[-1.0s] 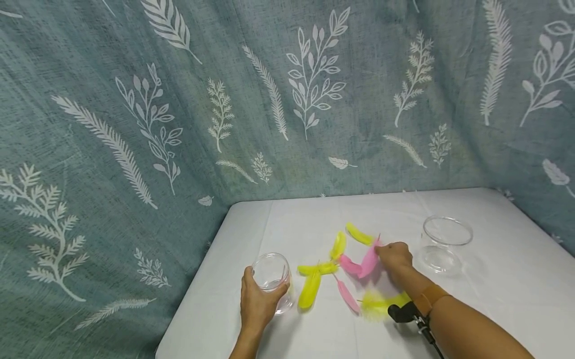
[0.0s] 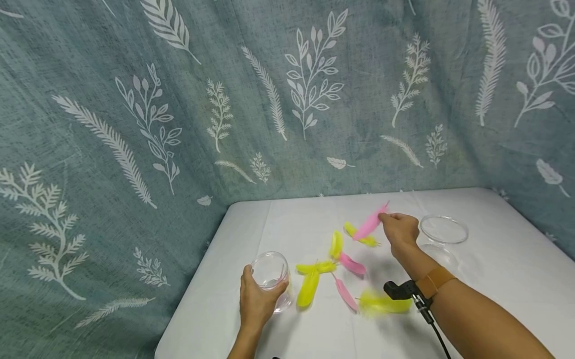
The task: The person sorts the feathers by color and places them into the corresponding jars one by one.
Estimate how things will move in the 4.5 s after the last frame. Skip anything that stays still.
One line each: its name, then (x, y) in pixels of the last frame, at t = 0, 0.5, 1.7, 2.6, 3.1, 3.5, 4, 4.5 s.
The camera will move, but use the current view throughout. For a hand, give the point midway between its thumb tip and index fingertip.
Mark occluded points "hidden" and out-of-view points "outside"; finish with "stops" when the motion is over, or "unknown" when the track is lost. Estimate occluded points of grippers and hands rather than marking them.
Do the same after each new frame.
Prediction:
broad pink feather: (370, 224) (353, 218) (313, 222) (287, 241) (282, 251) (280, 260) (278, 266) (275, 272)
right hand: (385, 214) (368, 207) (328, 211) (302, 227) (296, 236) (294, 245) (290, 253) (288, 259)

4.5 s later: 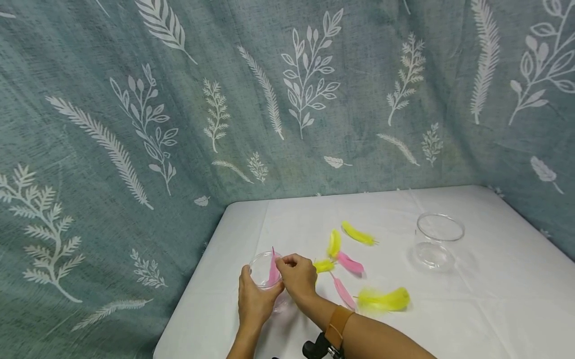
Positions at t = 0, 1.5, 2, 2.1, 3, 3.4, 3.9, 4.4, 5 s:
right hand: (285, 258) (313, 227) (341, 213) (343, 212) (377, 216) (378, 226) (378, 241) (376, 250) (369, 260)

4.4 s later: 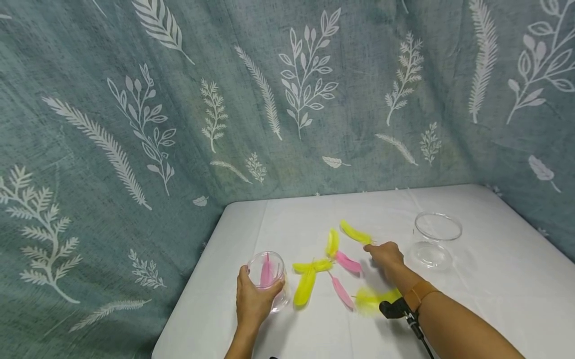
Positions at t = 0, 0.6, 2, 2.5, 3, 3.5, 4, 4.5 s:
curved pink feather: (349, 263) (349, 263) (353, 258) (359, 254) (355, 253) (360, 243) (361, 244) (355, 235)
small yellow feather: (333, 242) (333, 242) (335, 242) (350, 237) (347, 243) stops
right hand: (375, 249) (368, 260) (367, 258) (369, 253) (367, 245) (364, 237) (374, 226) (373, 218)

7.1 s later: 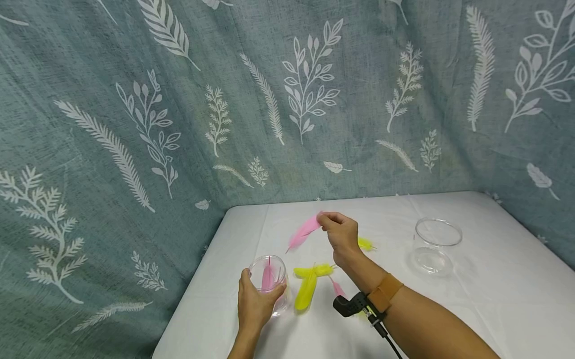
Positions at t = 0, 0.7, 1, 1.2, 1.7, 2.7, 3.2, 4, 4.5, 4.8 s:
curved pink feather: (305, 231) (291, 242) (285, 250) (282, 254) (275, 263) (271, 272) (269, 273) (263, 272) stops
right hand: (324, 214) (310, 226) (303, 231) (300, 235) (292, 245) (282, 257) (281, 258) (296, 244) (311, 240) (318, 239)

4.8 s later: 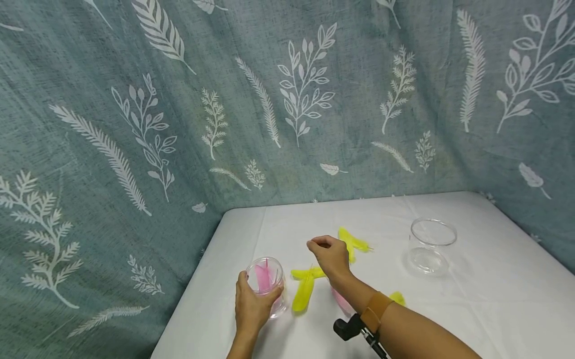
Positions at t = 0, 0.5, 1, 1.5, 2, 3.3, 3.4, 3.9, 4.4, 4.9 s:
slim pale pink feather: (341, 301) (341, 301) (341, 301) (341, 301) (341, 301) (339, 302) (339, 302) (343, 293) (346, 283) (334, 274)
right hand: (315, 240) (327, 242) (335, 248) (339, 254) (339, 264) (338, 279) (338, 277) (341, 272) (345, 262) (346, 254)

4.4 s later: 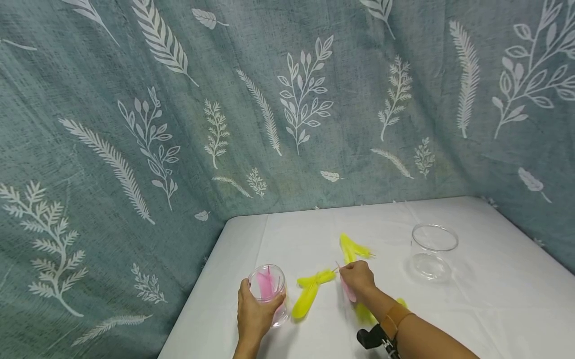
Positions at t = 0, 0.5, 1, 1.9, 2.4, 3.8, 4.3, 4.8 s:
slim pale pink feather: (348, 288) (336, 279) (324, 258) (308, 238) (293, 238) (268, 275) (270, 283) (271, 289)
right hand: (347, 268) (348, 260) (340, 243) (326, 220) (312, 221) (283, 255) (280, 267) (278, 273)

